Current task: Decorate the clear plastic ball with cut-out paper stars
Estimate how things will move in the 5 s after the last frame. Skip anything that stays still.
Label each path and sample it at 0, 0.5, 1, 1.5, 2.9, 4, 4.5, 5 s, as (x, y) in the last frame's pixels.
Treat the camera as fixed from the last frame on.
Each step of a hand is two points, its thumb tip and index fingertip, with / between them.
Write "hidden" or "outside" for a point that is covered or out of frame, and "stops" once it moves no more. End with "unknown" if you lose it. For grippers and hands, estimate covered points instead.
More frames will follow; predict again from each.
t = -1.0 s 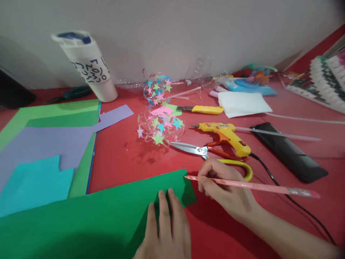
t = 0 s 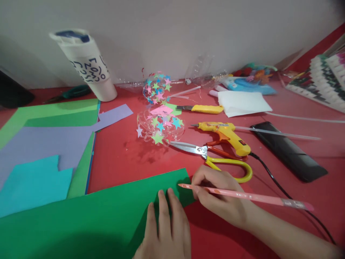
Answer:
pink pencil: (246, 196) (244, 192) (266, 188) (258, 202) (256, 199) (262, 202) (266, 201) (266, 202)
left hand: (180, 224)/(180, 200) (182, 225)/(180, 200) (181, 225)/(180, 201) (179, 231)/(178, 212) (183, 234)/(181, 207) (181, 232)/(181, 207) stops
right hand: (196, 184)/(198, 195) (195, 183)/(197, 193) (206, 169)/(206, 176) (197, 184)/(195, 185) (200, 189)/(202, 199) (203, 187)/(206, 198) (207, 193)/(211, 202) (207, 193)/(212, 203)

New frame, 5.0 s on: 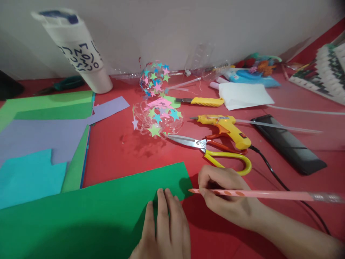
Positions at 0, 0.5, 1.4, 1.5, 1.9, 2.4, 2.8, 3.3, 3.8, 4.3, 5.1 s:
pink pencil: (266, 195) (263, 197) (256, 203) (259, 204) (267, 200) (273, 197) (274, 197) (269, 207) (266, 210) (274, 185) hidden
left hand: (176, 223)/(179, 199) (177, 226)/(178, 200) (178, 226)/(179, 200) (178, 226)/(179, 200) (178, 226)/(179, 201) (177, 225)/(178, 201) (175, 225)/(178, 200) (175, 225)/(179, 200) (174, 227)/(179, 201) (176, 226)/(178, 200) (168, 215)/(176, 200)
right hand: (205, 186)/(210, 196) (201, 185)/(205, 197) (196, 187)/(195, 196) (197, 186)/(197, 196) (203, 182)/(204, 193) (205, 180)/(207, 191) (205, 181)/(208, 191) (201, 190)/(204, 199) (201, 196)/(202, 204) (205, 174)/(206, 183) (203, 170)/(197, 170)

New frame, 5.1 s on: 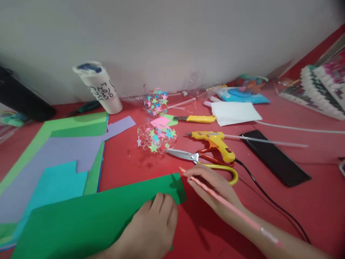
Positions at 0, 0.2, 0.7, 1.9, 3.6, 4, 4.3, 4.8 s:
pink pencil: (231, 206) (215, 167) (187, 206) (208, 223) stops
large dark green paper sheet: (101, 227) (101, 227) (101, 227) (115, 228) (135, 220) (145, 222) (147, 223) (149, 230)
yellow and red handled scissors: (198, 158) (198, 158) (198, 158) (197, 160) hidden (203, 193) (206, 195) (207, 193)
left hand: (165, 217)/(173, 205) (161, 207)/(166, 187) (165, 209)/(164, 182) (154, 189)/(157, 177) (138, 169)/(131, 161) (148, 177)/(136, 161) (154, 177)/(139, 159) (162, 183)/(151, 164)
right hand: (191, 179)/(186, 179) (191, 181)/(195, 192) (186, 185)/(188, 192) (214, 166)/(205, 163) unknown

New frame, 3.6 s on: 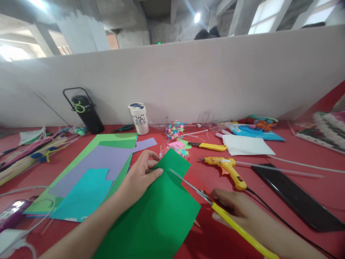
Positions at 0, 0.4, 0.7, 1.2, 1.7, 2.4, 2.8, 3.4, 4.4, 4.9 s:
large dark green paper sheet: (150, 219) (157, 223) (159, 223) (160, 231) (133, 250) (149, 235) stops
yellow and red handled scissors: hidden (211, 206) (214, 206) (214, 204) (217, 187) (219, 186) (216, 187) (222, 180) (230, 164) (224, 170)
clear plastic ball with paper stars: (174, 150) (174, 150) (174, 150) (174, 150) (174, 150) (174, 150) (177, 151) (190, 158) (180, 154) (178, 158)
small dark green paper piece: hidden hidden hidden (192, 173) (192, 173) (198, 188) (194, 188) (200, 189) (215, 182) (211, 186)
left hand: (162, 168)/(158, 162) (169, 174)/(161, 163) (173, 174)/(164, 162) (177, 181)/(170, 168) (186, 213)/(194, 216) (190, 190)/(196, 180) (189, 189)/(195, 176) (186, 181)/(187, 174) (178, 157)/(177, 154) (175, 168)/(170, 151)

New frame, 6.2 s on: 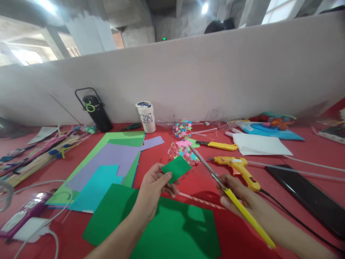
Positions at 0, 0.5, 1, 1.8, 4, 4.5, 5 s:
yellow and red handled scissors: (224, 189) (220, 205) (219, 211) (217, 211) hidden hidden hidden
small dark green paper piece: (176, 169) (165, 163) (175, 169) (174, 169) (178, 175) (178, 181) (182, 186)
left hand: (174, 172)/(169, 172) (166, 167)/(161, 169) (173, 174)/(172, 175) (172, 173)/(169, 173) (176, 178)/(176, 181) (180, 181)/(178, 184) (184, 184)/(181, 186)
right hand: (216, 195)/(222, 194) (214, 216)/(224, 223) (212, 223)/(221, 232) (210, 220)/(219, 231) unknown

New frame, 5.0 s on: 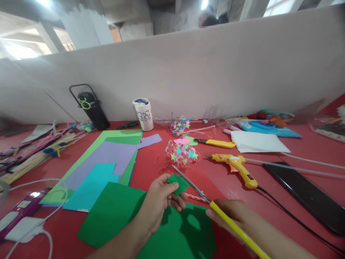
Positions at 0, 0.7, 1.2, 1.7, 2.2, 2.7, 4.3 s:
yellow and red handled scissors: hidden (207, 189) (215, 193) (217, 201) (221, 196) (218, 195) hidden
small dark green paper piece: (178, 183) (196, 202) (200, 206) (198, 213) (174, 175) (170, 172) (169, 172)
left hand: (181, 182)/(178, 184) (196, 204)/(190, 200) (199, 202)/(194, 204) (199, 201)/(192, 204) (180, 179)/(174, 180) (174, 175)/(168, 180) (172, 177)/(170, 186)

